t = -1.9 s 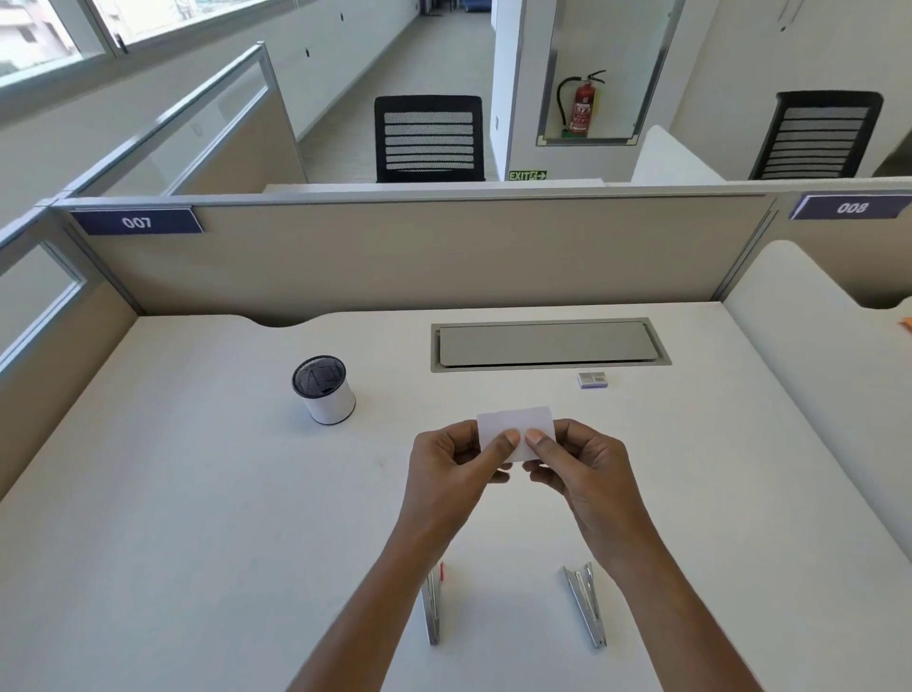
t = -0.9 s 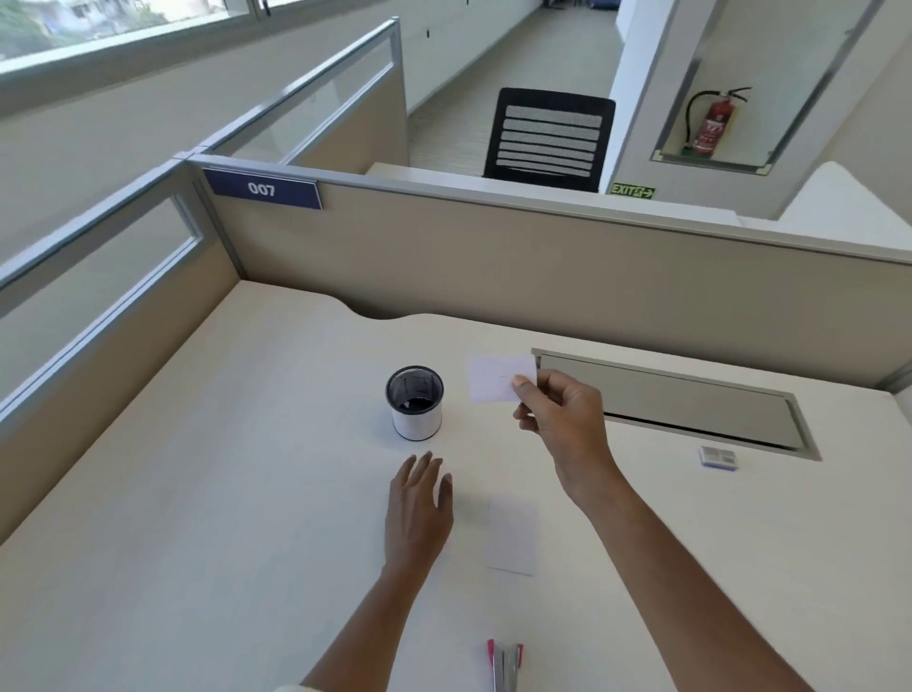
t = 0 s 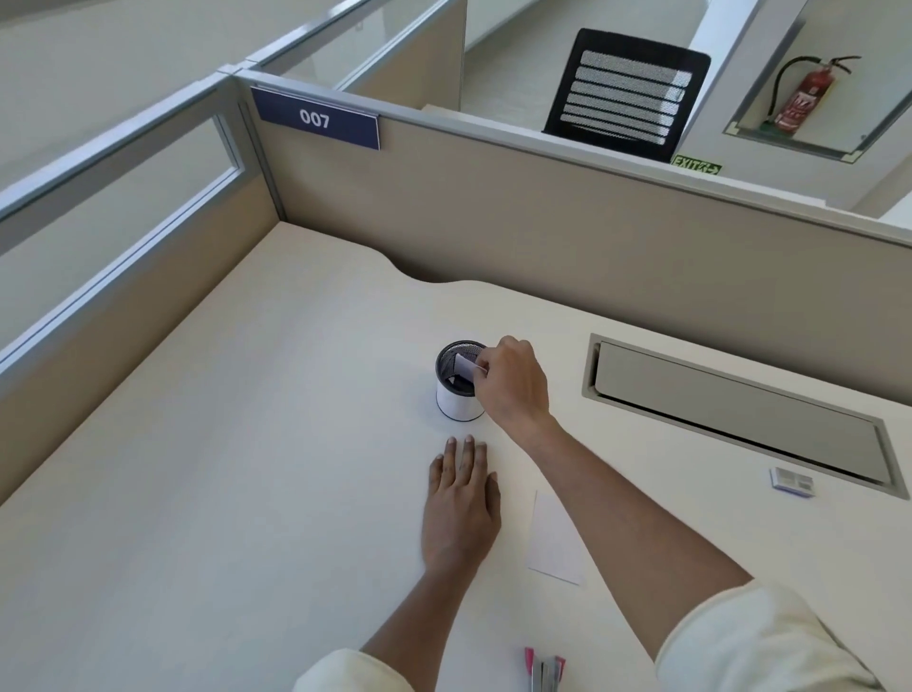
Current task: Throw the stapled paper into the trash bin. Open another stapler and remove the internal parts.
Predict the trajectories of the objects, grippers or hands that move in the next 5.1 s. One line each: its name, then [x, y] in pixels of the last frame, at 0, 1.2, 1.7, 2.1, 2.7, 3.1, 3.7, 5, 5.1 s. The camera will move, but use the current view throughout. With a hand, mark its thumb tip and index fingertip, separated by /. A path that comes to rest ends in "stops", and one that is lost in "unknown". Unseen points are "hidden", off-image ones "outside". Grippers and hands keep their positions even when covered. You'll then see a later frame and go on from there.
metal stapler with pink tips: [543, 675] [543, 675] [543, 675] [543, 675] [532, 690] [535, 688] [594, 640] outside outside
left hand: [486, 473]/[476, 439] [487, 479]/[477, 447] [512, 530]/[512, 516] [540, 622]/[527, 612] [543, 676]/[534, 673] [533, 686]/[542, 675] [609, 658]/[599, 619] outside outside
right hand: [487, 362]/[484, 372] [633, 452]/[627, 460] [691, 579]/[686, 589] [619, 674]/[619, 663] outside outside [625, 679]/[647, 630] outside outside

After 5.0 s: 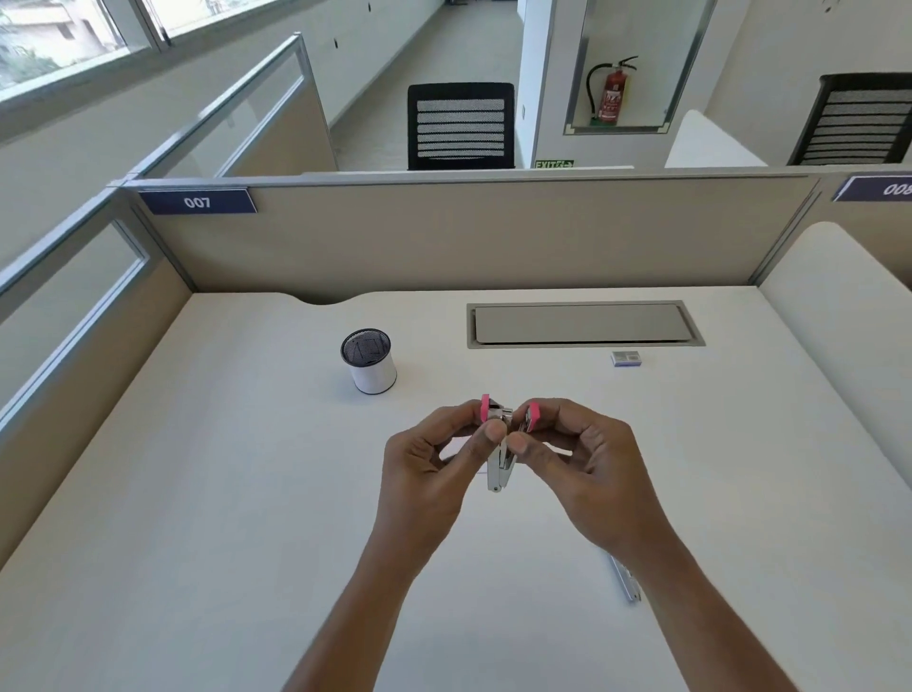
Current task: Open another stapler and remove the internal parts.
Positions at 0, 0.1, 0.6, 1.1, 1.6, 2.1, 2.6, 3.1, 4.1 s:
metal stapler with pink tips: [500, 448] [503, 449] [515, 443] [526, 432] [529, 448] [514, 463] [519, 457] [517, 468] [513, 481]
left hand: [494, 421]/[497, 407] [485, 417]/[487, 406] [480, 416]/[483, 409] [502, 435]/[505, 424] [503, 402]/[526, 431] [537, 423]/[551, 448] [535, 415]/[552, 433] [537, 424]/[551, 443] [532, 428]/[548, 449]
right hand: [513, 437]/[509, 426] [523, 432]/[519, 421] [571, 422]/[574, 387] [580, 420]/[587, 386] [575, 401]/[577, 362] [551, 407]/[570, 368] [563, 419]/[553, 394] [557, 422]/[544, 406] [541, 441]/[536, 423]

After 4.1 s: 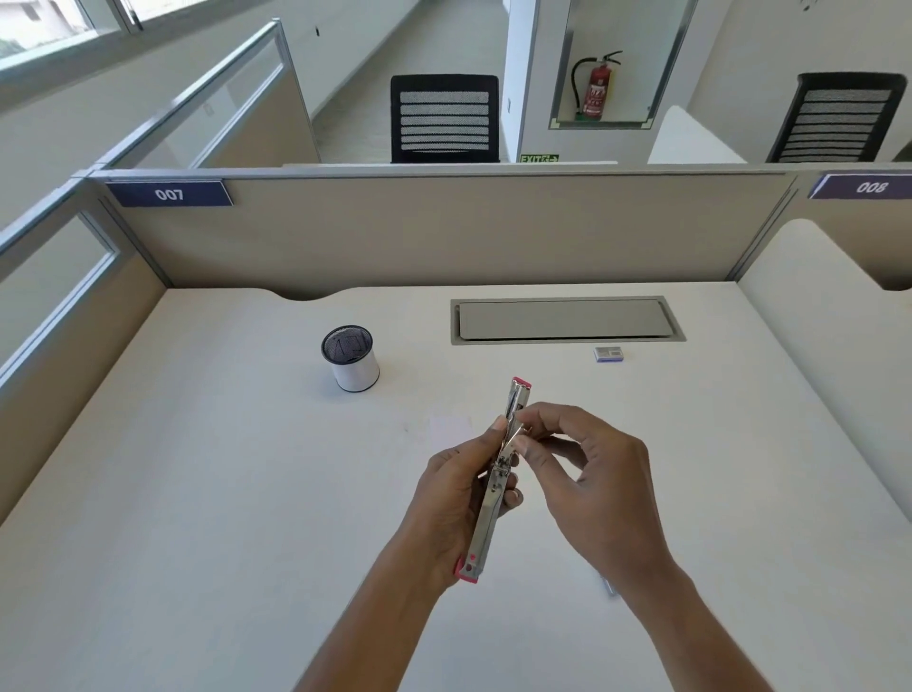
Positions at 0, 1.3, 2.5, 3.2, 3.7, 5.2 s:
metal stapler with pink tips: [494, 479] [491, 504] [498, 520] [493, 542] [488, 540] [487, 525]
left hand: [514, 426]/[530, 447] [519, 438]/[532, 457] [508, 444]/[535, 474] [520, 429]/[524, 498] [510, 434]/[531, 475] [518, 462]/[526, 478]
right hand: [523, 439]/[518, 422] [518, 474]/[508, 456] [503, 490]/[497, 474] [508, 500]/[502, 499] [505, 504]/[494, 497] [535, 483]/[516, 462]

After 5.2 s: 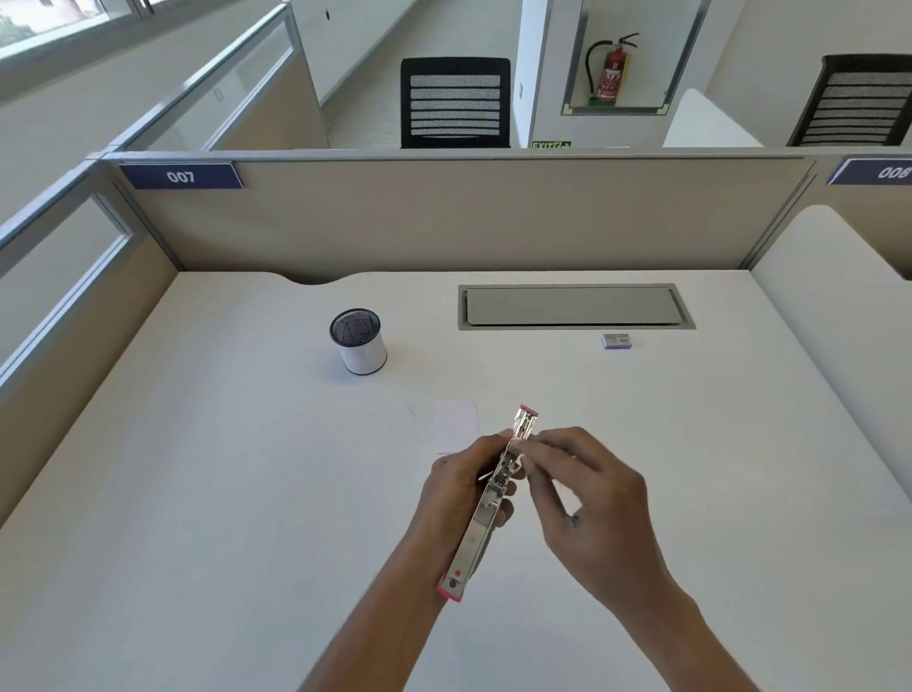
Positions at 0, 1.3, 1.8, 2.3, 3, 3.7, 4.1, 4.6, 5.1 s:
metal stapler with pink tips: [490, 501] [486, 515] [556, 429] [516, 529] [471, 472] [484, 454] [471, 471] [470, 478] [468, 479]
silver strip of staples: hidden [531, 479] hidden hidden [560, 465] hidden hidden hidden hidden
left hand: [522, 440]/[530, 456] [534, 421]/[546, 429] [552, 434]/[547, 432] [540, 442]/[545, 446] [510, 417]/[516, 444] [486, 459]/[487, 448] [461, 469]/[465, 460] [462, 473]/[465, 468] [466, 484]/[463, 463]
right hand: [538, 461]/[520, 440] [550, 419]/[503, 412] unknown

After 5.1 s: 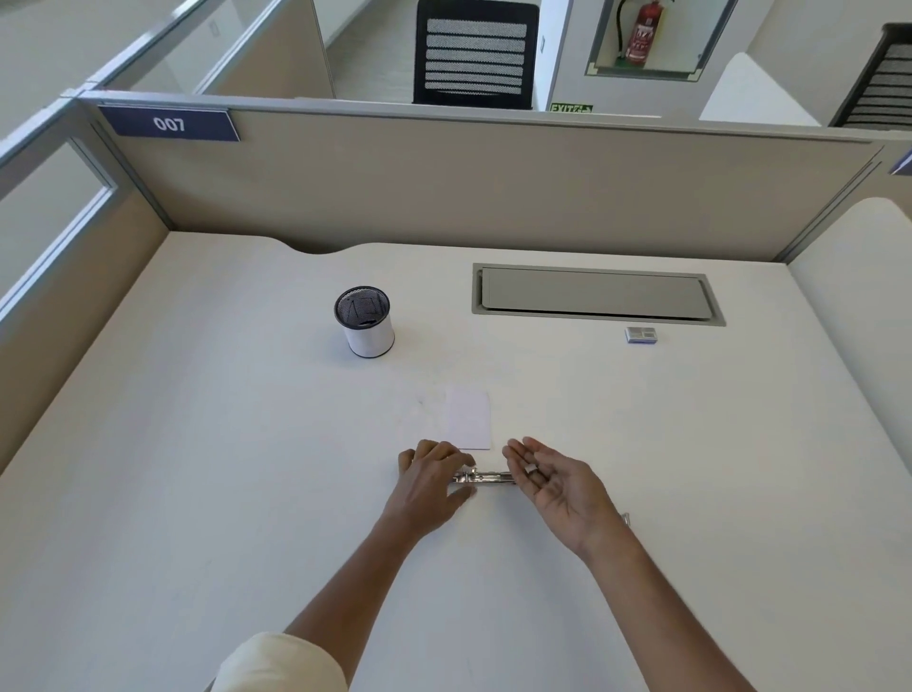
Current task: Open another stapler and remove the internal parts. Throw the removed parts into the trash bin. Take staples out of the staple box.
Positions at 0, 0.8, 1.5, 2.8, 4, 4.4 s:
silver strip of staples: hidden [483, 417] [415, 292] hidden hidden hidden
left hand: [477, 485]/[474, 461] [478, 420]/[482, 412] [402, 398]/[394, 387] [395, 399]/[384, 382] [611, 322]/[618, 321] [634, 331]/[618, 331]
right hand: [529, 459]/[520, 447] [485, 413]/[476, 408] [418, 289]/[414, 290] [455, 295]/[450, 298] [698, 350]/[693, 347] [667, 355]/[669, 337]

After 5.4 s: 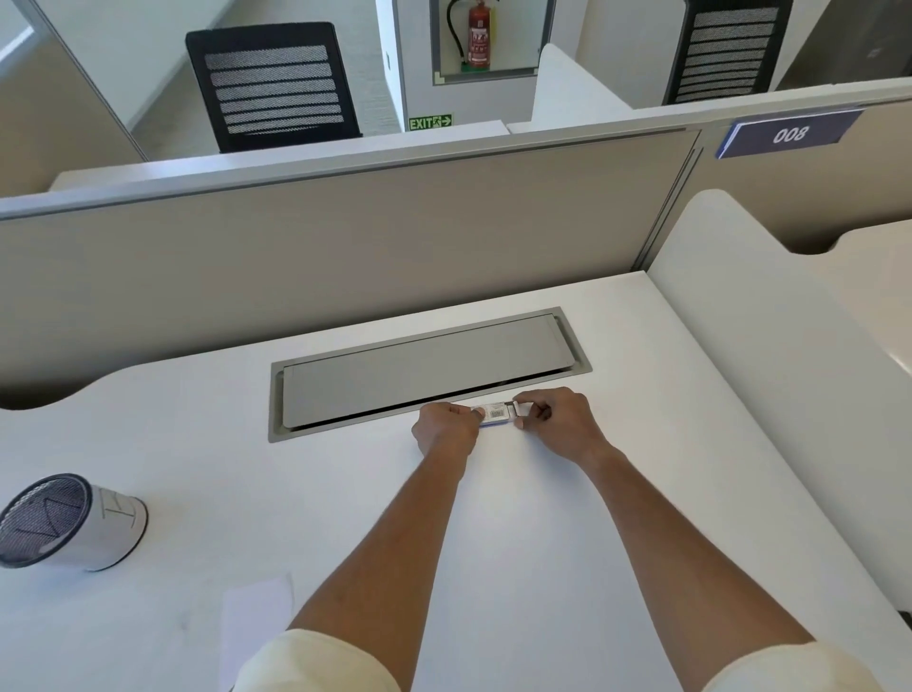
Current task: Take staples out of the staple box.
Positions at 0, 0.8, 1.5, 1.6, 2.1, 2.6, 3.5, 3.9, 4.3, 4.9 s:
short strip of staples: hidden hidden hidden hidden [515, 440] [515, 440] [515, 440] [515, 440] [483, 464] [411, 518]
left hand: [479, 408]/[475, 417] [480, 404]/[476, 414] [481, 403]/[474, 414] [480, 404]/[475, 414] [474, 399]/[472, 415] [477, 415]/[472, 410] [469, 416]/[474, 394] [473, 414]/[462, 398] [471, 446]/[468, 434] [331, 477]/[336, 496]
right hand: [520, 421]/[515, 403] [520, 412]/[518, 415] [528, 411]/[524, 418] [530, 419]/[526, 424] [538, 420]/[530, 430] [521, 411]/[513, 412] [515, 404]/[508, 397] [523, 414]/[522, 402] [519, 449]/[515, 453] [419, 519]/[420, 518]

